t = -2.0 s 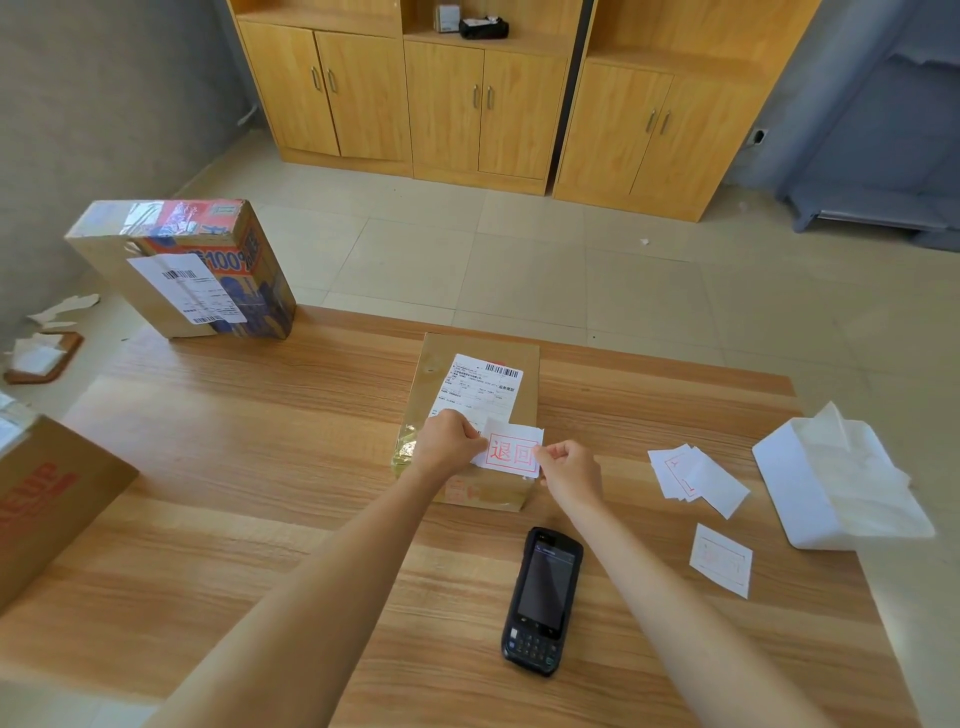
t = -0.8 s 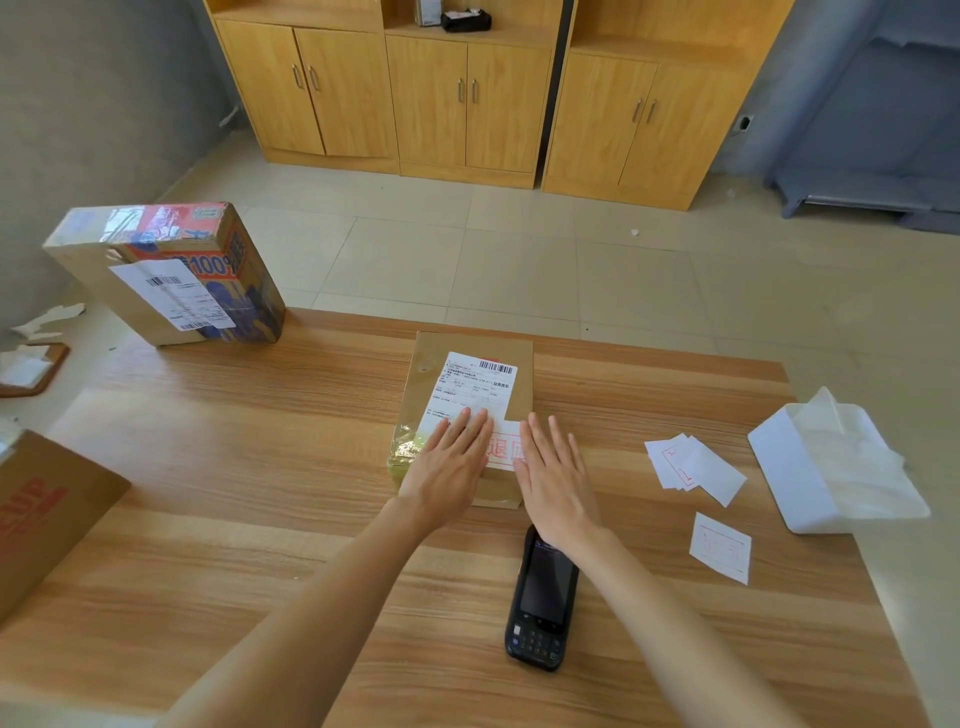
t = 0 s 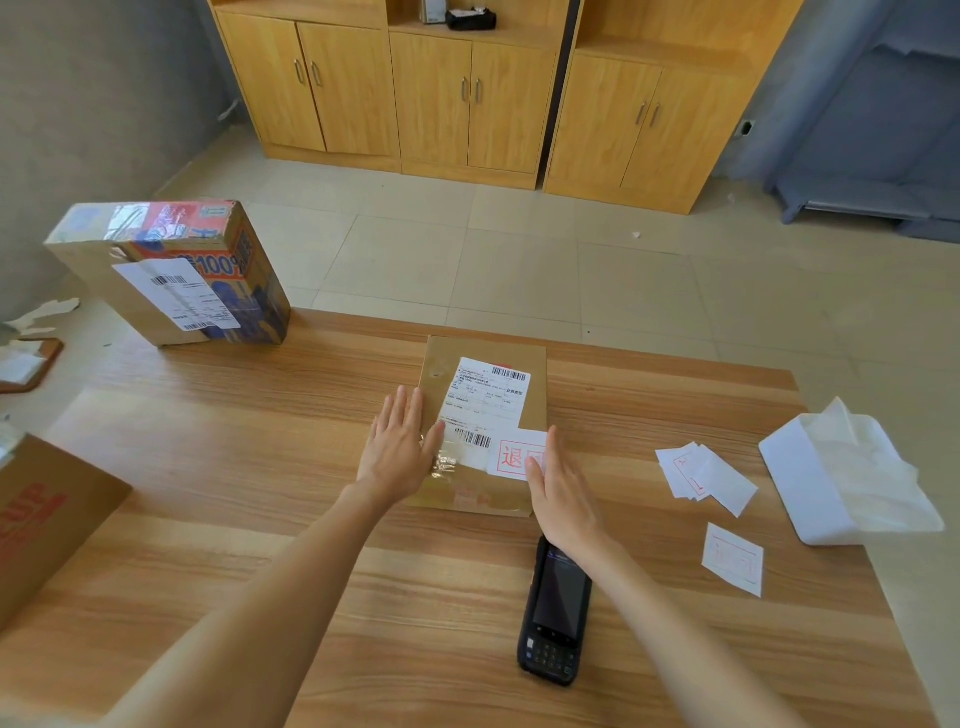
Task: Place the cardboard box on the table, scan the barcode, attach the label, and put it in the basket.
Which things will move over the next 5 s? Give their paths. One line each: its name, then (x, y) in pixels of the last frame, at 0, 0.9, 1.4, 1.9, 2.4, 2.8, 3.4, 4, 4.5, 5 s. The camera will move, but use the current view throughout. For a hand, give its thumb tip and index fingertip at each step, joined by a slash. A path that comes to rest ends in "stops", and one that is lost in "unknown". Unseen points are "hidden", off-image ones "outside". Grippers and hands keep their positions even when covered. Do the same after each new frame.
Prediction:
small brown cardboard box: (480, 423) (481, 423) (407, 432) (145, 684) outside outside outside outside outside outside
left hand: (440, 421)/(414, 386) (454, 419)/(429, 403) (371, 447)/(327, 433) outside outside unknown
right hand: (529, 458)/(553, 427) (508, 428)/(523, 424) (443, 433)/(455, 416) (196, 652)/(236, 579) outside outside outside outside outside outside

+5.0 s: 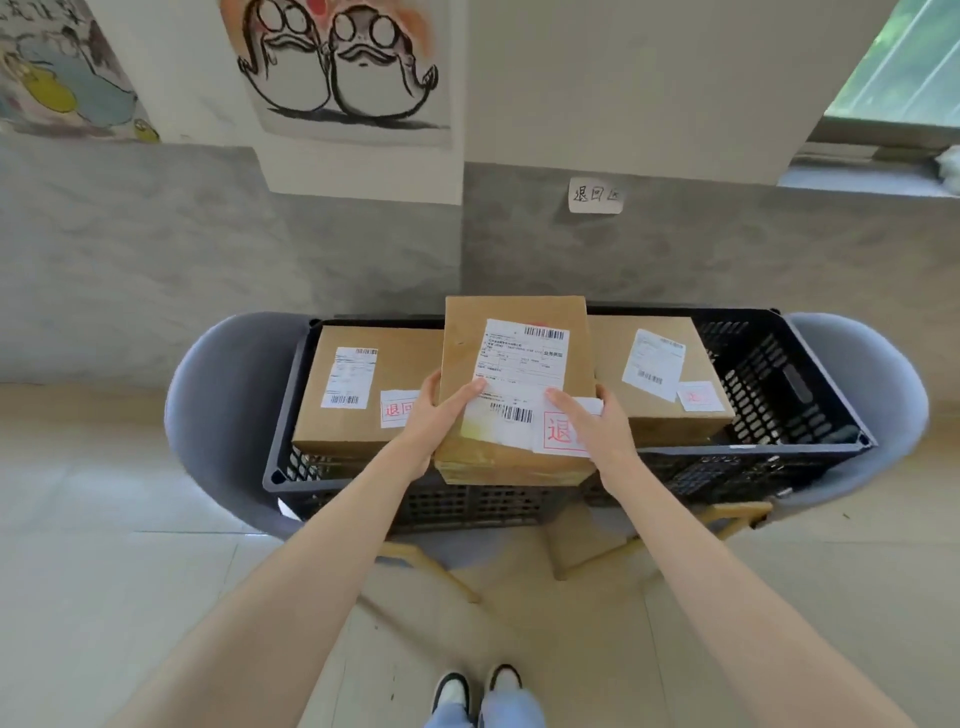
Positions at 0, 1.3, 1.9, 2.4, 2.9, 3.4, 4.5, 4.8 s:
small brown cardboard box: (516, 389) (502, 403) (503, 404) (505, 399) (504, 405) (504, 405) hidden hidden
left hand: (484, 382)/(445, 372) (488, 390)/(460, 390) (487, 390)/(457, 389) (488, 382)/(452, 376) (536, 326)/(512, 305) (594, 379)/(584, 348) unknown
right hand: (546, 391)/(585, 379) (527, 394)/(547, 388) (526, 397)/(549, 394) (549, 380)/(567, 370) (575, 323)/(594, 308) (660, 404)/(687, 378) unknown

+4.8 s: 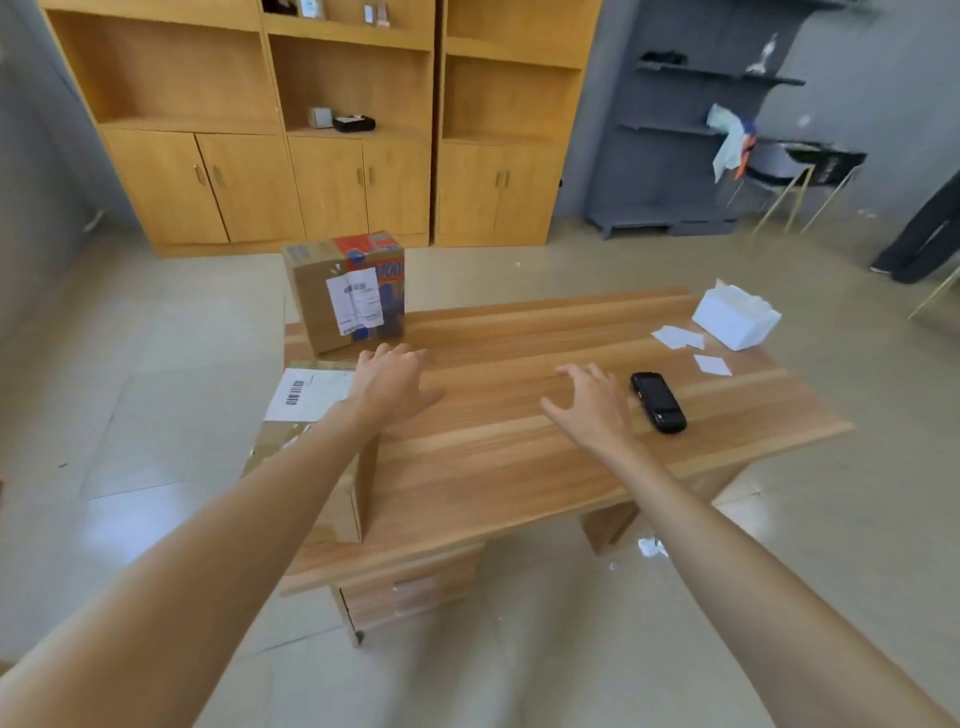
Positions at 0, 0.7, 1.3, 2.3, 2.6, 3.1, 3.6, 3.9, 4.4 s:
taped MAKEUP cardboard box: (307, 447) (307, 447) (307, 447) (362, 415) (471, 326) (572, 350) (564, 355) (569, 353) (565, 339)
left hand: (447, 385)/(430, 354) (503, 337)/(484, 317) (384, 340)/(347, 326) (369, 372)/(319, 389) (482, 301)/(439, 318) (583, 324)/(542, 347) (558, 307)/(506, 294) (567, 311)/(538, 322) (550, 316)/(522, 330)
right hand: (541, 394)/(555, 370) (566, 340)/(572, 323) (449, 339)/(445, 320) (368, 384)/(381, 367) (478, 309)/(482, 295) (583, 331)/(570, 317) (607, 324)/(621, 350) (597, 328)/(604, 359) (590, 301)/(589, 314)

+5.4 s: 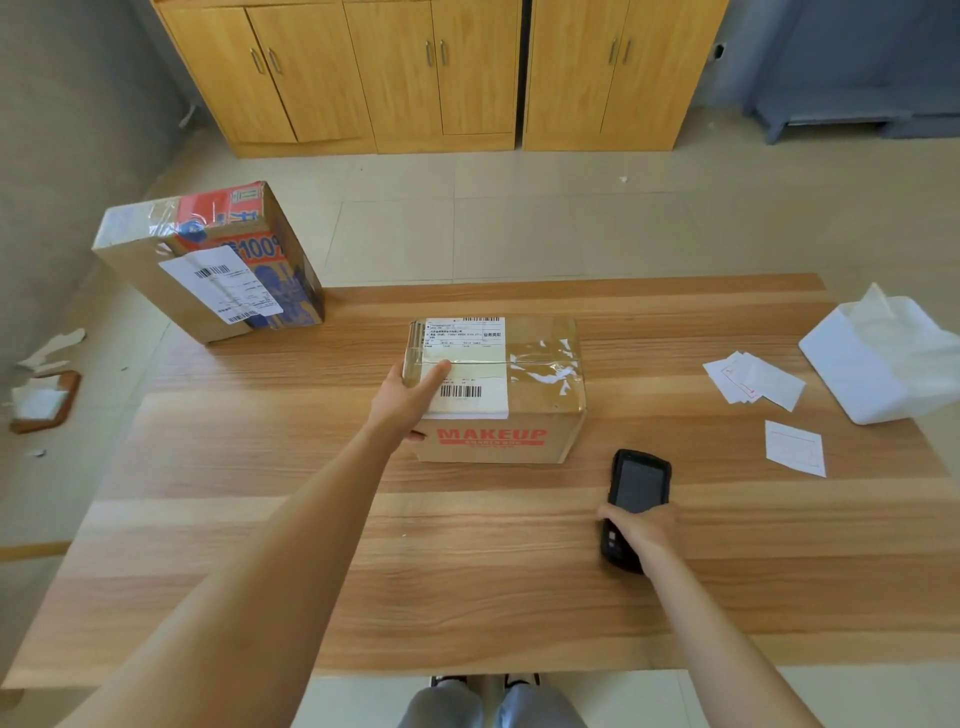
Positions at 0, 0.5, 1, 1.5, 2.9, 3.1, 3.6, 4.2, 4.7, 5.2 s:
taped MAKEUP cardboard box: (495, 387) (492, 397) (502, 397) (498, 393) (496, 390) (496, 391) (496, 390) (496, 390) (491, 390) (473, 387)
black handheld barcode scanner: (636, 506) (591, 401) (433, 532) (438, 567) (631, 503) (626, 520) (625, 530) (632, 530) (640, 529) (640, 529)
left hand: (447, 362)/(424, 366) (442, 378)/(420, 372) (436, 391)/(409, 377) (434, 391)/(407, 378) (440, 374)/(409, 372) (441, 372)/(411, 371) (435, 376)/(410, 369) (434, 371)/(407, 365) (434, 351)/(412, 369) (597, 313)/(546, 277)
right hand: (593, 509)/(656, 515) (576, 400)/(568, 384) (419, 558)/(456, 487) (417, 603)/(458, 528) (597, 521)/(640, 491) (594, 541)/(630, 514) (594, 568)/(629, 538) (595, 563)/(641, 552) (616, 481)/(676, 455) (718, 454)/(765, 438)

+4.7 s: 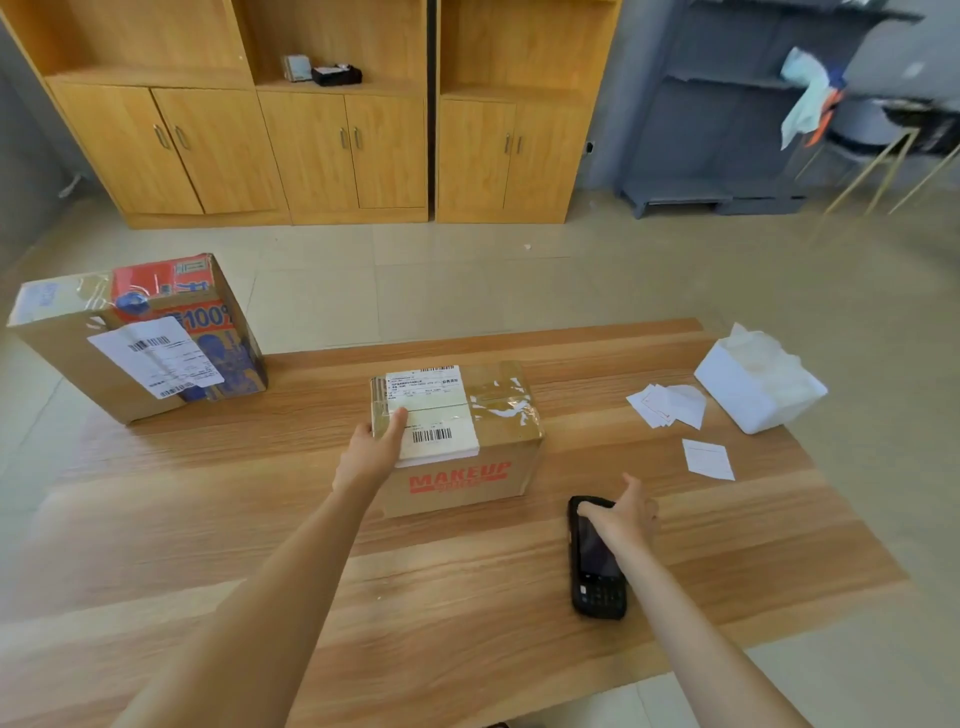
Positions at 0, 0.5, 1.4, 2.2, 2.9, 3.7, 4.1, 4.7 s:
taped MAKEUP cardboard box: (454, 437) (434, 436) stops
white label with red stamp: (684, 405) (684, 405) (694, 397) (688, 392) (670, 354) (656, 339) (672, 347) (662, 352)
left hand: (406, 402)/(377, 424) (548, 357)/(500, 329) (665, 413)/(635, 396) (651, 374)/(638, 374) (661, 349)/(661, 325) (665, 355)/(643, 322) (698, 345)/(684, 328) (678, 349)/(658, 345)
right hand: (578, 506)/(623, 475) (655, 470)/(687, 453) (689, 413)/(707, 398) (706, 393)/(695, 383) (683, 339)/(681, 337) (676, 357)/(666, 364) (689, 356)/(680, 360) (677, 354)/(671, 355)

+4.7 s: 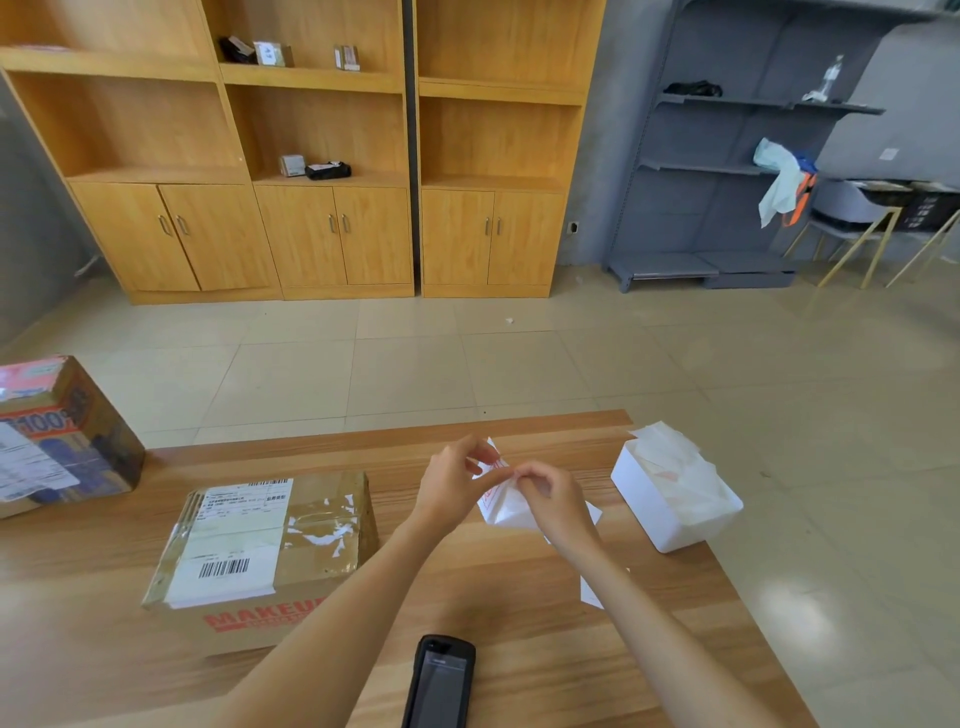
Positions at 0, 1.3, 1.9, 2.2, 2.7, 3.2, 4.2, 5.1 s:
white label with red stamp: (497, 473) (513, 462) (518, 475) (515, 466) (505, 463) (498, 460) (477, 452) (456, 406)
translucent label backing paper: hidden hidden (530, 510) (530, 520) (529, 509) (529, 500) (532, 477) (537, 487)
left hand: (515, 470)/(498, 463) (510, 467)/(509, 473) (504, 468)/(503, 476) (491, 464)/(491, 471) (477, 463)/(477, 469) (468, 457)/(464, 451) (442, 449)/(443, 455) (419, 424)/(428, 433)
right hand: (520, 474)/(505, 477) (507, 470)/(507, 475) (520, 472)/(520, 478) (527, 475)/(529, 479) (535, 475)/(535, 478) (542, 471)/(542, 473) (559, 469)/(559, 471) (567, 477)/(566, 480)

